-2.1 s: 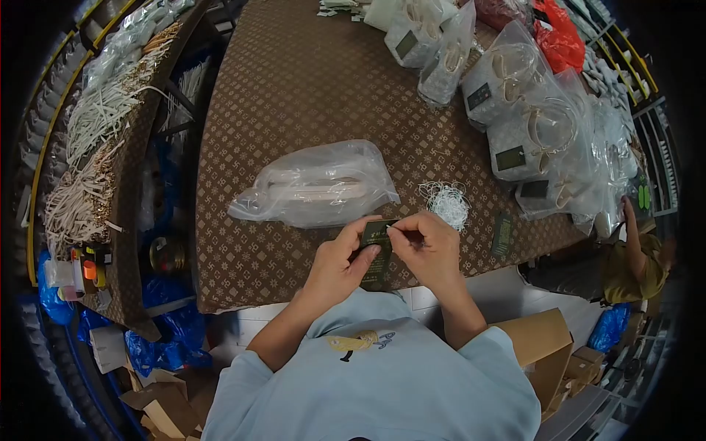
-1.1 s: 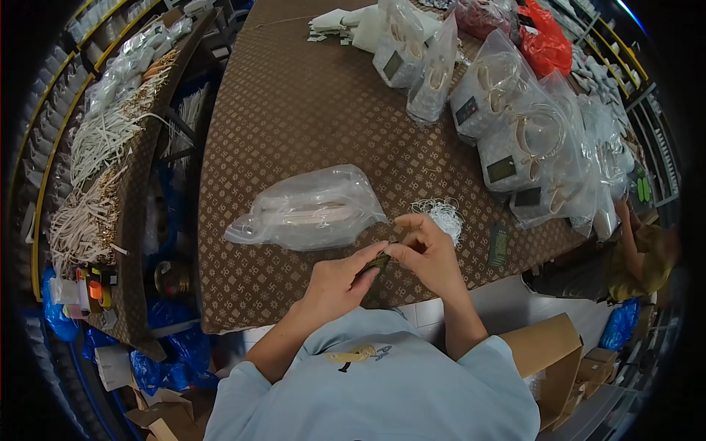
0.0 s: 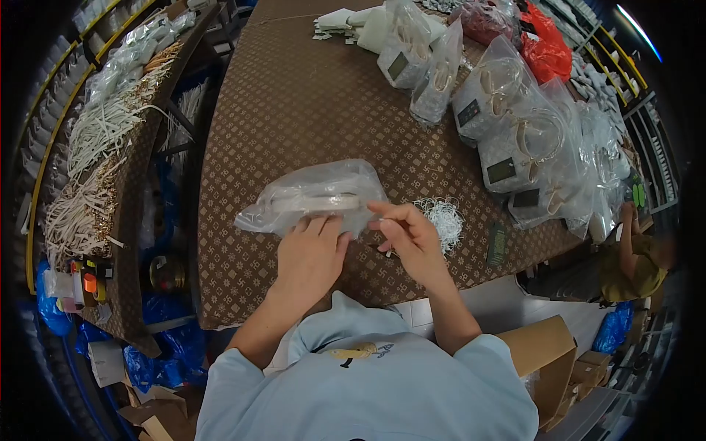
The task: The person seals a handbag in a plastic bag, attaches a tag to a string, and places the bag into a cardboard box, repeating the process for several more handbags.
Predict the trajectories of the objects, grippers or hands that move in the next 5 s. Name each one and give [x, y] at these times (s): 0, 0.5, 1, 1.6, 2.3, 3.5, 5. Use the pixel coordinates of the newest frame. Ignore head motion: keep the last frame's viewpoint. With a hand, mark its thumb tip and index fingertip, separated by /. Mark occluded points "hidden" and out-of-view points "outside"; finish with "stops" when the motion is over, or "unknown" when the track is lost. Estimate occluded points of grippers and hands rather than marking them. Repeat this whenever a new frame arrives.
dark green tag: hidden hidden hidden [383, 253] [358, 247] [361, 263] [360, 264]
left hand: [348, 240]/[346, 221] [348, 201]/[351, 196] [340, 202]/[339, 191] [331, 212]/[333, 217] [345, 245]/[342, 252] [340, 236]/[345, 228] [347, 233]/[355, 230]
right hand: [387, 217]/[382, 216] [359, 194]/[359, 188] [373, 216]/[369, 208] [345, 217]/[345, 208] [363, 226]/[365, 222] [365, 229]/[365, 225] [362, 234]/[364, 228]

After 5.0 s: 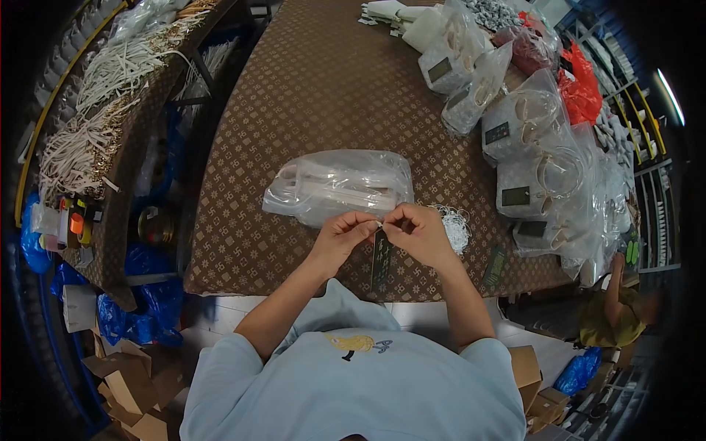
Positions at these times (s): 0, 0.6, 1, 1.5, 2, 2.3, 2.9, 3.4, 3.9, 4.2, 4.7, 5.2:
white handbag in clear plastic bag: [340, 187] [340, 187] [343, 187] [344, 188] [371, 187] [368, 193] [401, 204] [380, 191] [354, 191] [505, 167] [506, 155] hidden
dark green tag: [381, 259] [358, 244] [376, 191] [362, 208] [386, 228] [401, 230] [426, 239] [419, 235] [382, 219] [483, 192] [484, 186] hidden
left hand: [372, 226]/[379, 223] [363, 210]/[369, 203] [334, 235]/[336, 225] [353, 254]/[360, 248] [287, 157]/[282, 136] [255, 143]/[255, 131] [441, 176]/[442, 171] [256, 138]/[251, 138] [233, 170]/[218, 146] [177, 273]/[161, 264] [219, 406]/[212, 409] outside
right hand: [386, 229]/[389, 224] [389, 233]/[388, 222] [401, 207]/[400, 203] [416, 210]/[407, 179] [454, 192]/[452, 186] [452, 179]/[454, 178] [455, 184]/[463, 182] [462, 185]/[467, 185] [383, 193]/[395, 181] [512, 179]/[518, 178] [493, 186]/[515, 180] [275, 279]/[265, 254]

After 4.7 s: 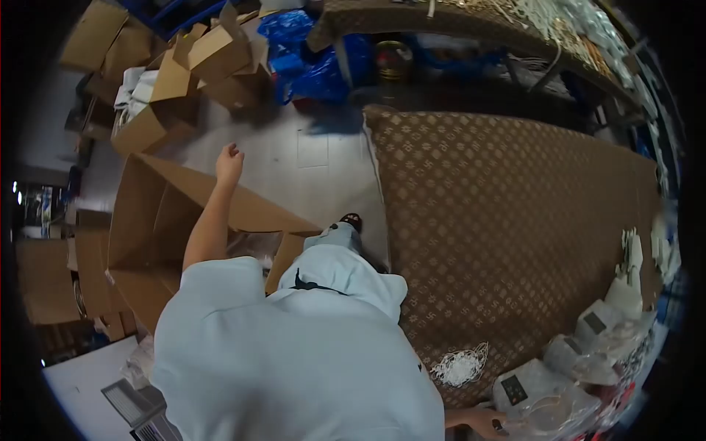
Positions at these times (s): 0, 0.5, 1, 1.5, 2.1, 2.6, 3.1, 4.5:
white handbag in clear plastic bag: hidden [264, 249] [264, 249] [264, 249] [264, 249] [264, 249] [254, 249] [288, 239]
white handbag in clear plastic bag: hidden [261, 294] [261, 294] [261, 294] [259, 292] [279, 292] [259, 284] hidden
left hand: [239, 155]/[232, 146] [170, 163]/[176, 157] [265, 254]/[262, 268] [259, 271]/[255, 277] [244, 308]/[251, 316] [242, 304]/[251, 311] [239, 291]/[234, 292] [245, 298]/[243, 300]
right hand: [515, 397]/[518, 414] [411, 208]/[433, 193] [406, 169]/[431, 152] [408, 165]/[432, 149] [353, 216]/[353, 199] [246, 270]/[240, 256] [239, 258]/[240, 253] [272, 242]/[273, 228]

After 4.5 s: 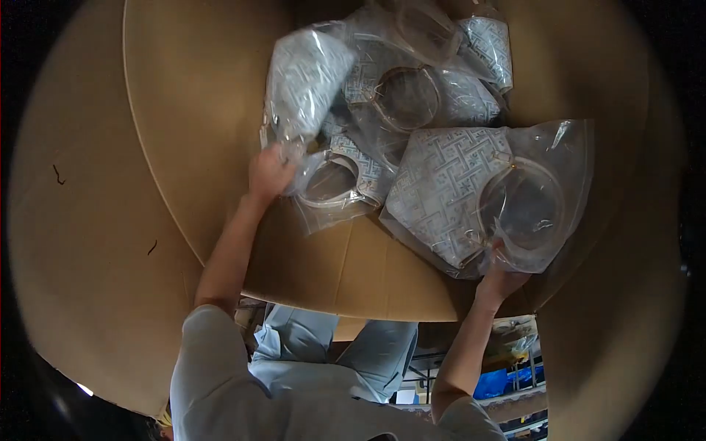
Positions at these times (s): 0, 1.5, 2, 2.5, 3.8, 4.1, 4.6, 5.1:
white handbag in clear plastic bag: [480, 198] [479, 195] [486, 200] [496, 200] outside outside outside outside
white handbag in clear plastic bag: [303, 90] [342, 104] [305, 172] [365, 127] hidden hidden outside outside
white handbag in clear plastic bag: [340, 179] [366, 171] [380, 167] hidden hidden hidden outside hidden
white handbag in clear plastic bag: [419, 99] [419, 99] [419, 99] [446, 92] hidden hidden hidden hidden
left hand: [296, 160]/[286, 153] [338, 173]/[331, 147] [342, 125]/[343, 121] [398, 86]/[408, 74] unknown
right hand: [497, 238]/[525, 234] [493, 237]/[519, 228] [488, 238]/[528, 225] [490, 245]/[528, 233] outside outside outside outside

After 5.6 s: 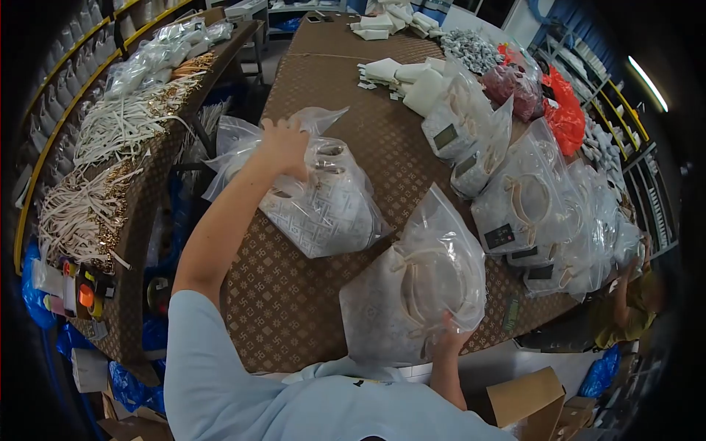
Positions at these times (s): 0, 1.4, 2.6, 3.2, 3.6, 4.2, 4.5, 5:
white handbag in clear plastic bag: [410, 289] [418, 292] [375, 273] stops
white handbag in clear plastic bag: [320, 207] [295, 190] [310, 191] [294, 165] [268, 179] [279, 229] [283, 198] [272, 198]
white handbag in clear plastic bag: hidden [329, 164] [288, 157] hidden hidden [276, 156] [283, 151] [283, 149]
left hand: [299, 176]/[296, 143] [305, 151]/[287, 130] [247, 50]/[258, 49] [296, 230]/[257, 210] [273, 246]/[239, 215] [284, 250]/[281, 237] [299, 238]/[248, 220] [260, 256]/[259, 244]
right hand: [439, 314]/[472, 299] [445, 266]/[440, 254] [314, 166]/[307, 107] [323, 126]/[324, 109] [305, 158]/[291, 120] [302, 119]/[298, 103] [303, 115]/[305, 114] [435, 140]/[418, 116]

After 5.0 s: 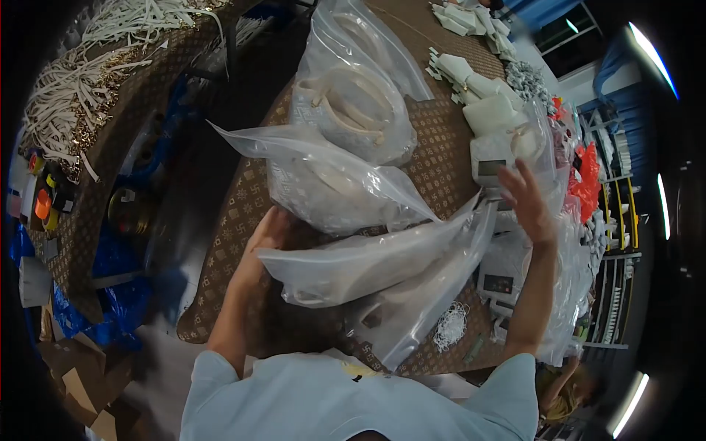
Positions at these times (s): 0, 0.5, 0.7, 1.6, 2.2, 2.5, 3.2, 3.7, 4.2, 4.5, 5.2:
pile of white strings: [450, 326] [450, 326] [450, 326] [450, 326] [450, 326] [456, 328] [488, 361] stops
white handbag in clear plastic bag: [417, 303] [365, 303] [340, 323] [417, 343] [470, 376] [461, 347] [441, 342] [481, 376] [502, 389] [520, 398] [520, 399]
white handbag in clear plastic bag: [353, 268] [348, 221] [339, 232] [319, 276] stops
left hand: [281, 237]/[273, 209] [314, 279]/[313, 270] [279, 273]/[279, 261] [411, 394]/[426, 368] [427, 382]/[431, 364] [415, 411]/[408, 394] [400, 370]/[400, 359] [515, 359]/[540, 339] [477, 367]/[484, 358] [493, 366]/[494, 362] [497, 363]/[502, 357]
right hand: [541, 212]/[516, 162] [383, 326]/[402, 285] [360, 344]/[383, 298] [409, 358]/[424, 337] [465, 348]/[478, 323] [438, 321]/[453, 300] [439, 371]/[452, 350] [494, 356]/[487, 349] [512, 356]/[513, 354] [523, 365]/[526, 359] [520, 362]/[520, 354]

